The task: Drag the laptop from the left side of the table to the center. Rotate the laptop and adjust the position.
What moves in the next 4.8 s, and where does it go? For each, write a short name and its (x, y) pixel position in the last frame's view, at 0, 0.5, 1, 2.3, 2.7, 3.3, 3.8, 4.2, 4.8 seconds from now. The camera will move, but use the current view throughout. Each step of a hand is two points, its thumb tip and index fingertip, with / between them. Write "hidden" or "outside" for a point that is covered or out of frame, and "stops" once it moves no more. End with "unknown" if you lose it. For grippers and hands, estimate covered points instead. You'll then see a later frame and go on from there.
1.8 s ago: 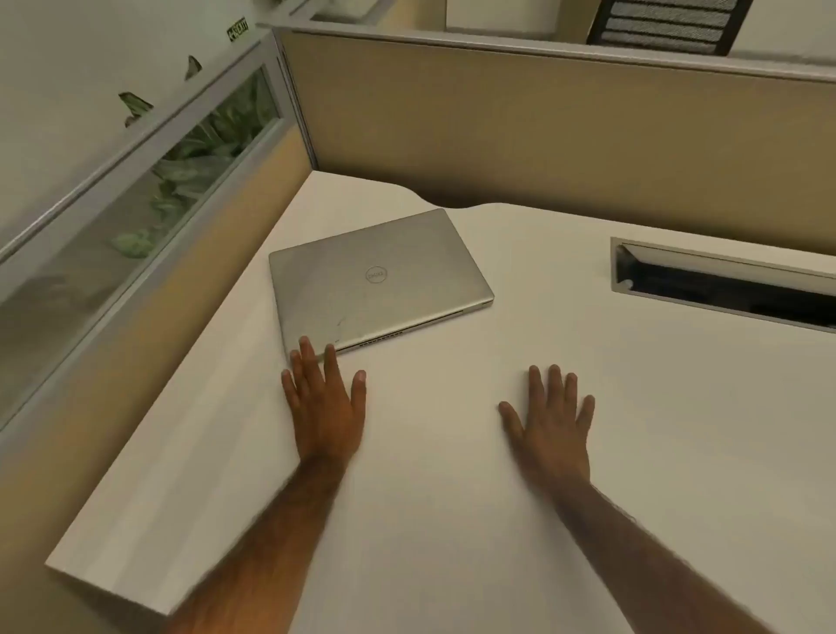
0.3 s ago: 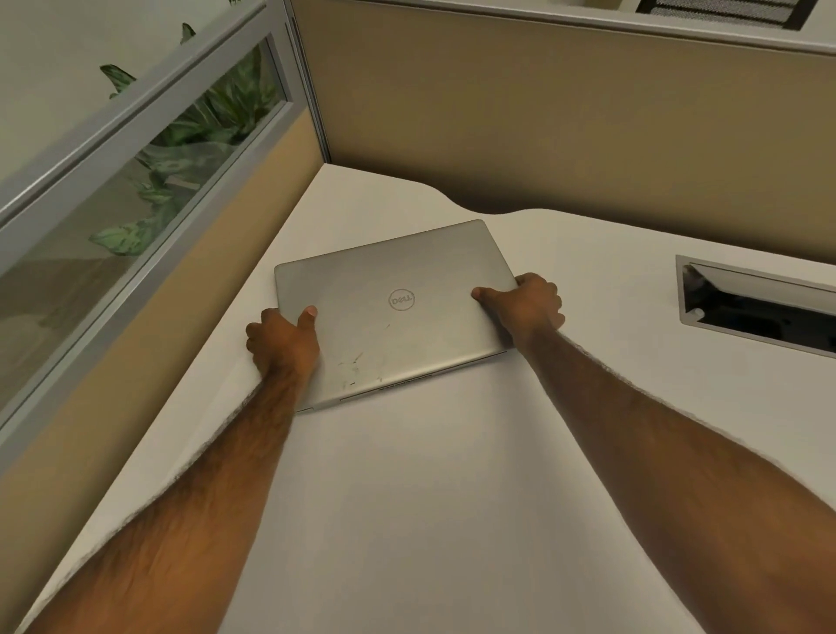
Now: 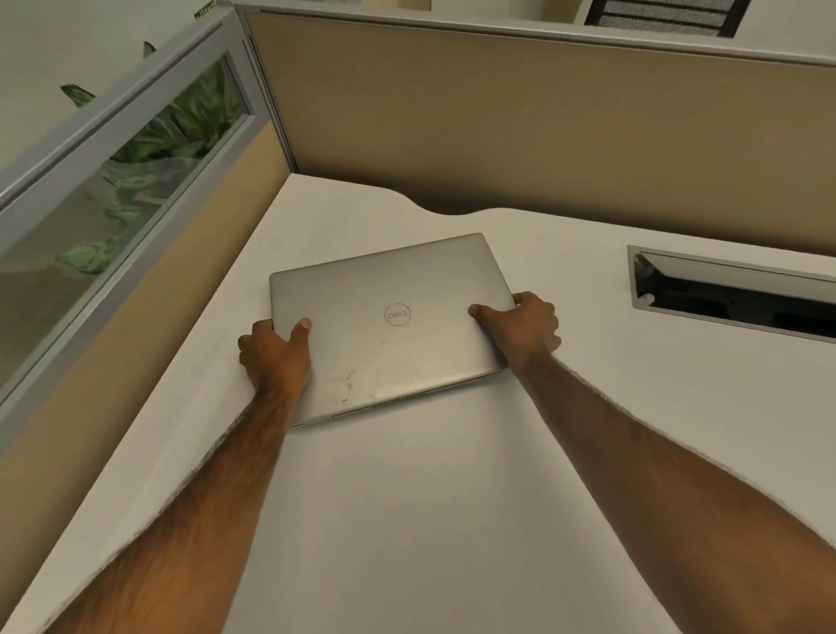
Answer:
silver Dell laptop: (397, 316) (543, 377) (664, 440) (679, 447) (676, 443) (674, 436) (687, 436) (701, 444) (695, 452)
left hand: (305, 320)/(276, 329) (438, 359)/(397, 356) (542, 410)/(495, 401) (628, 385)/(597, 338) (641, 375)/(614, 339) (634, 365)/(609, 340) (641, 362)/(611, 334) (622, 387)/(587, 363) (595, 427)/(553, 415)
right hand: (474, 303)/(505, 304) (629, 376)/(657, 378) (753, 449)/(777, 450) (757, 545)/(735, 556) (700, 531)/(694, 544) (697, 524)/(690, 521) (705, 516)/(703, 512) (743, 479)/(751, 488) (731, 429)/(797, 465)

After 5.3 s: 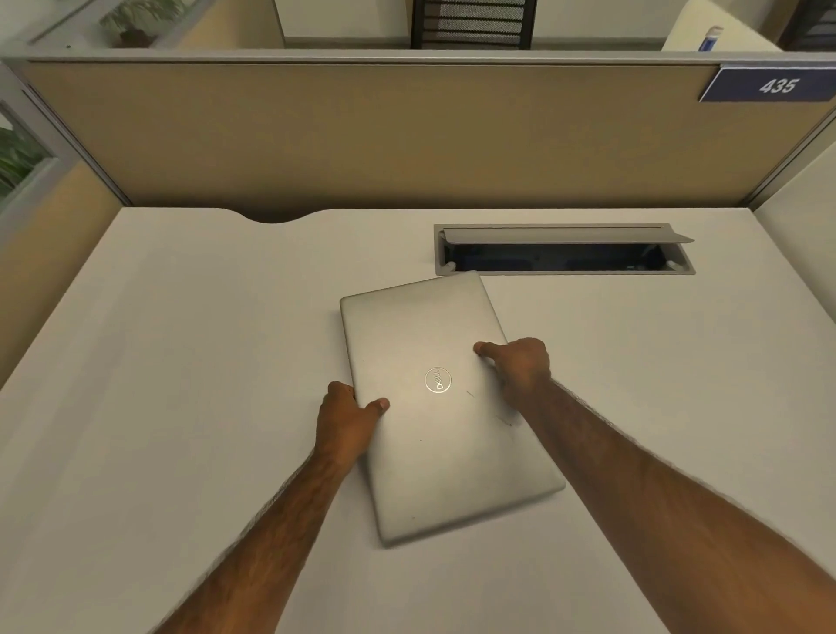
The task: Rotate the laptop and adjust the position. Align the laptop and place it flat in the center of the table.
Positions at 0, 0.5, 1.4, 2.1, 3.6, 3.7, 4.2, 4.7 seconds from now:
left hand: (386, 398)/(357, 402) (392, 413)/(360, 416) (399, 434)/(371, 436) (374, 417)/(343, 418) (359, 348)/(327, 342) (356, 353)/(322, 347) (349, 369)/(315, 367) (349, 370)/(312, 367)
right hand: (474, 345)/(509, 360) (472, 343)/(503, 354) (455, 339)/(483, 342) (519, 339)/(519, 346) (523, 387)/(548, 388) (519, 379)/(546, 376) (506, 344)/(536, 336) (501, 340)/(527, 334)

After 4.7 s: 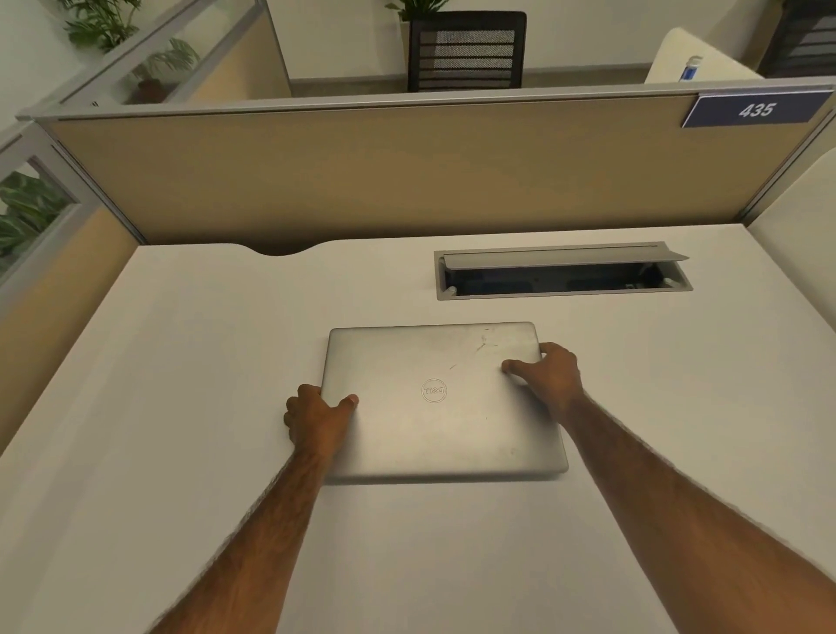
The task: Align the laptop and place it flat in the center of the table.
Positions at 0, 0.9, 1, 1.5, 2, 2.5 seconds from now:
left hand: (354, 396)/(318, 395) (355, 402)/(321, 399) (355, 405)/(321, 401) (356, 405)/(322, 400) (355, 410)/(323, 395) (400, 438)/(367, 394)
right hand: (502, 362)/(528, 355) (506, 379)/(539, 374) (507, 380)/(540, 374) (508, 382)/(537, 376) (510, 386)/(544, 380) (461, 436)/(483, 397)

